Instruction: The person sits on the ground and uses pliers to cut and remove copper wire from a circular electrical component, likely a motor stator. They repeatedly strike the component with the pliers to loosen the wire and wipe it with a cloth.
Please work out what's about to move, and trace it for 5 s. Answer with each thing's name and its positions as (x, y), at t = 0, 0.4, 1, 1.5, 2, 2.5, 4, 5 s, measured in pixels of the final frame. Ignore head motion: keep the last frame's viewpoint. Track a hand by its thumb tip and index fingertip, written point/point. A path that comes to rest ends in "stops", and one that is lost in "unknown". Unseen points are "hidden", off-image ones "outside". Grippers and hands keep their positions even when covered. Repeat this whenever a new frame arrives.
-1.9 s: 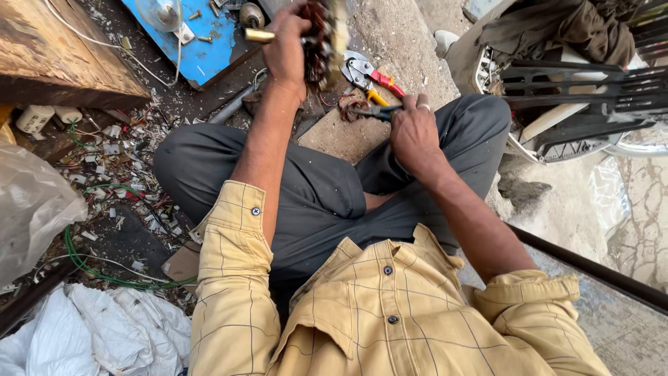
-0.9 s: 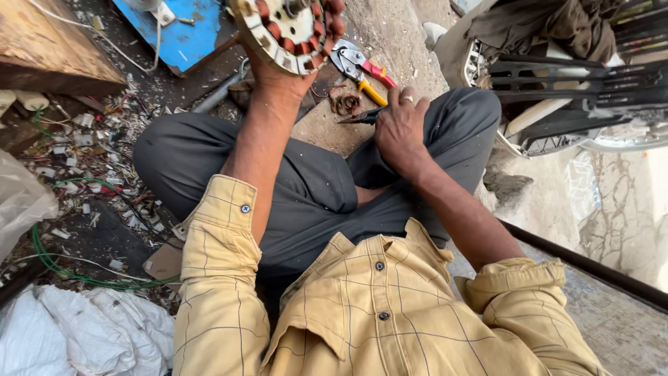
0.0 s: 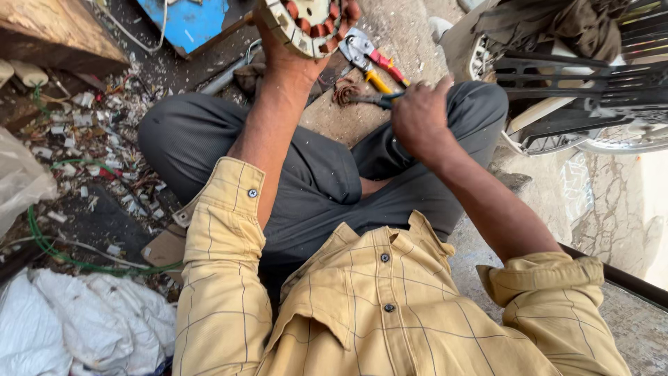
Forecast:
round motor stator with copper coils: (307, 8) (304, 3) (309, 15) (362, 40) (315, 14) (314, 11) (330, 37) (353, 46)
long-nose pliers with dark blue handles: (382, 100) (396, 103) (365, 116) (368, 112) (383, 107) (383, 98) (354, 122) (367, 113)
left hand: outside outside outside (341, 8)/outside outside outside (301, 8)/outside (337, 11)/outside
right hand: (403, 109)/(413, 111) (398, 126)/(397, 118) (377, 121)/(376, 151) (361, 123)/(368, 127) (395, 108)/(403, 112) (380, 117)/(377, 124) (372, 129)/(362, 155) (358, 128)/(357, 140)

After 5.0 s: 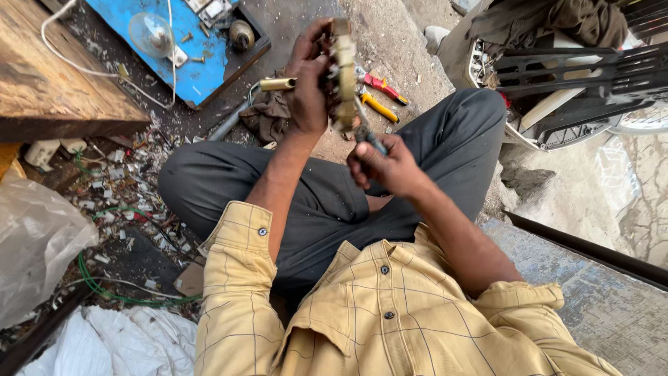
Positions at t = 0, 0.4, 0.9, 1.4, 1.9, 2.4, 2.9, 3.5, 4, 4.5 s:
round motor stator with copper coils: (341, 76) (330, 68) (308, 58) (300, 59) (297, 55) (327, 75) (341, 70) (320, 54) (302, 54) (302, 57)
long-nose pliers with dark blue handles: (365, 134) (372, 124) (403, 129) (368, 135) (377, 132) (364, 126) (383, 115) (396, 119) (372, 130) (374, 124)
left hand: (322, 49)/(335, 23) (309, 39)/(311, 23) (288, 35)/(329, 24) (277, 36)/(319, 22) (272, 35)/(318, 18) (299, 50)/(345, 31) (318, 36)/(314, 10) (295, 35)/(338, 29) (281, 34)/(328, 22) (277, 36)/(323, 22)
right hand: (358, 149)/(360, 160) (381, 126)/(387, 123) (413, 146)/(412, 138) (384, 167)/(376, 175) (386, 153)/(375, 154) (377, 143)/(370, 167) (384, 124)/(391, 119) (403, 139)/(406, 134) (377, 148)/(368, 152) (380, 144)/(377, 150)

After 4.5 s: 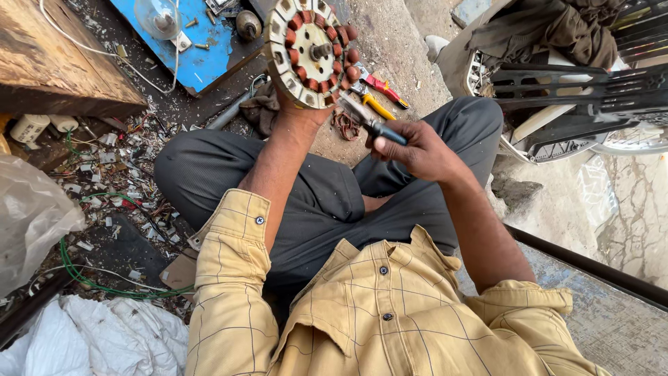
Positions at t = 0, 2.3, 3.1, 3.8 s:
round motor stator with copper coils: (308, 52) hidden (312, 58) (314, 67)
long-nose pliers with dark blue handles: (375, 125) (377, 126) (366, 124) (346, 155)
right hand: (379, 145)/(376, 151) (391, 125)/(399, 121) (374, 145)/(367, 152) (365, 154)/(365, 188)

